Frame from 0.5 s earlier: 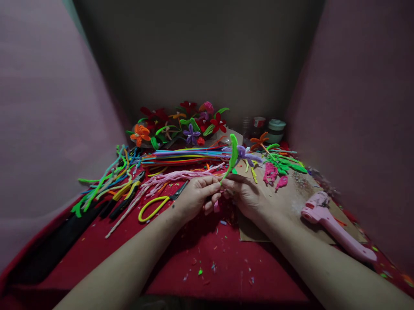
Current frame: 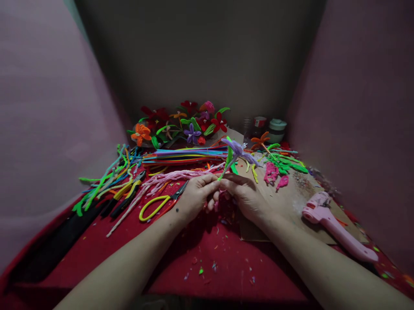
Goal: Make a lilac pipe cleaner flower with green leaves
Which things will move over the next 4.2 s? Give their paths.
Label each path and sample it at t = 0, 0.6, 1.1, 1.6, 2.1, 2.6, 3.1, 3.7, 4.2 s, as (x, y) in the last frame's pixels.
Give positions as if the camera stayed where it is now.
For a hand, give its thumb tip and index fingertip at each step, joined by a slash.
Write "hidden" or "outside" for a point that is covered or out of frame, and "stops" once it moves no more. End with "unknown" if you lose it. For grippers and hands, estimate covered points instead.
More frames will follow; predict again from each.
lilac pipe cleaner flower with green leaf: (234, 155) (234, 158) (236, 159) (237, 157) (238, 161) (238, 160) (241, 160) (232, 157) (237, 160)

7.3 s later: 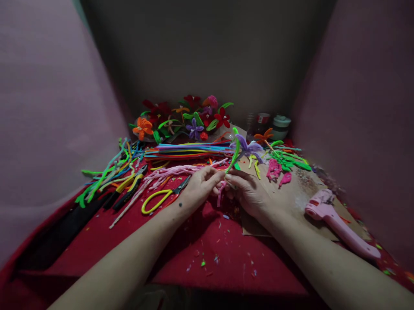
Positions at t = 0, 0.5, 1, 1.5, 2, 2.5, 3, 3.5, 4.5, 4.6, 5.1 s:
lilac pipe cleaner flower with green leaf: (237, 152) (220, 158) (220, 159) (219, 158) (216, 159) (224, 164) (228, 172) (222, 172) stops
scissors with yellow and red handles: (169, 195) (169, 195) (169, 195) (169, 195) (169, 195) (169, 195) (169, 195) (169, 195) (151, 218) (148, 229) (185, 279)
white round tape spool with holes: hidden hidden hidden hidden (224, 200) (232, 205) (237, 209) (234, 202) (240, 202) stops
left hand: (226, 173)/(223, 179) (225, 179)/(219, 185) (224, 178)/(226, 183) (222, 178)/(227, 180) (224, 178)/(221, 181) (225, 181)/(231, 183) (227, 188)/(228, 191) (229, 183)/(226, 190) (156, 226)/(162, 209) (166, 232)/(174, 208) (212, 278)/(228, 252)
right hand: (226, 177)/(223, 178) (216, 188)/(216, 192) (214, 191)/(214, 193) (220, 196)/(213, 198) (217, 190)/(213, 199) (224, 192)/(221, 208) (227, 191)/(219, 204) (226, 189)/(225, 200) (232, 190)/(229, 198) stops

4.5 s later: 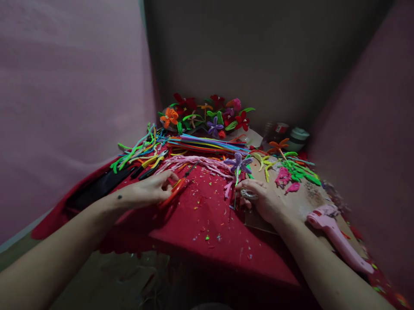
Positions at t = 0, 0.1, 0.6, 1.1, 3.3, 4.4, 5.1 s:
scissors with yellow and red handles: (177, 187) (181, 189) (212, 222) (219, 216) (179, 187) (173, 182) (173, 182)
white round tape spool with holes: (248, 195) (247, 195) (248, 196) (248, 195) hidden (259, 188) (258, 187)
left hand: (175, 197)/(180, 187) (185, 201)/(191, 187) (219, 241)/(233, 228) (226, 234)/(237, 222) (176, 192)/(176, 187) (238, 185)/(236, 189) (237, 179)/(239, 178)
right hand: (243, 183)/(238, 190) (242, 184)/(238, 190) (242, 185)/(240, 190) (243, 185)/(244, 191) (243, 184)/(238, 186) (256, 178)/(253, 181) (255, 178)/(252, 181)

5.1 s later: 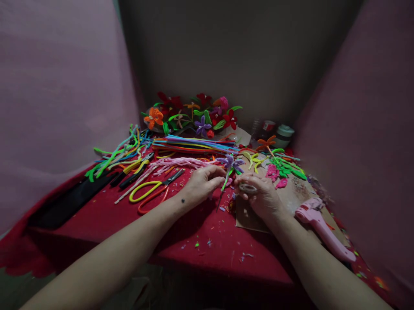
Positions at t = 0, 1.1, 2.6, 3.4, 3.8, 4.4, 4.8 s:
lilac pipe cleaner flower with green leaf: (230, 169) (230, 169) (231, 166) (223, 149) (227, 152) (231, 157) (237, 156)
white round tape spool with holes: (247, 188) (240, 197) (247, 194) hidden hidden hidden hidden
left hand: (226, 180)/(228, 179) (236, 187)/(231, 191) (237, 180)/(227, 181) (234, 163)/(228, 161) (236, 166)/(229, 159) (238, 165)/(236, 168) (232, 160)/(232, 156)
right hand: (243, 178)/(240, 182) (234, 189)/(231, 193) (238, 195)/(241, 196) (230, 172)/(232, 172) (230, 172)/(231, 175) (232, 173)/(232, 177) (234, 172)/(236, 178)

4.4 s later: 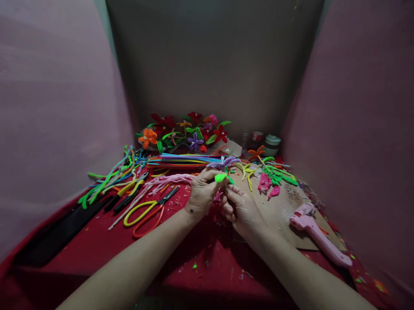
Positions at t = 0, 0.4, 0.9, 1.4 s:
lilac pipe cleaner flower with green leaf: (222, 172) (227, 171) (237, 166) (256, 144)
left hand: (229, 179)/(228, 182) (222, 176)/(222, 171) (223, 180)/(220, 185) (222, 189)/(225, 192)
right hand: (224, 187)/(225, 191) (226, 186)/(229, 191) (236, 177)/(234, 180) (260, 161)/(257, 159)

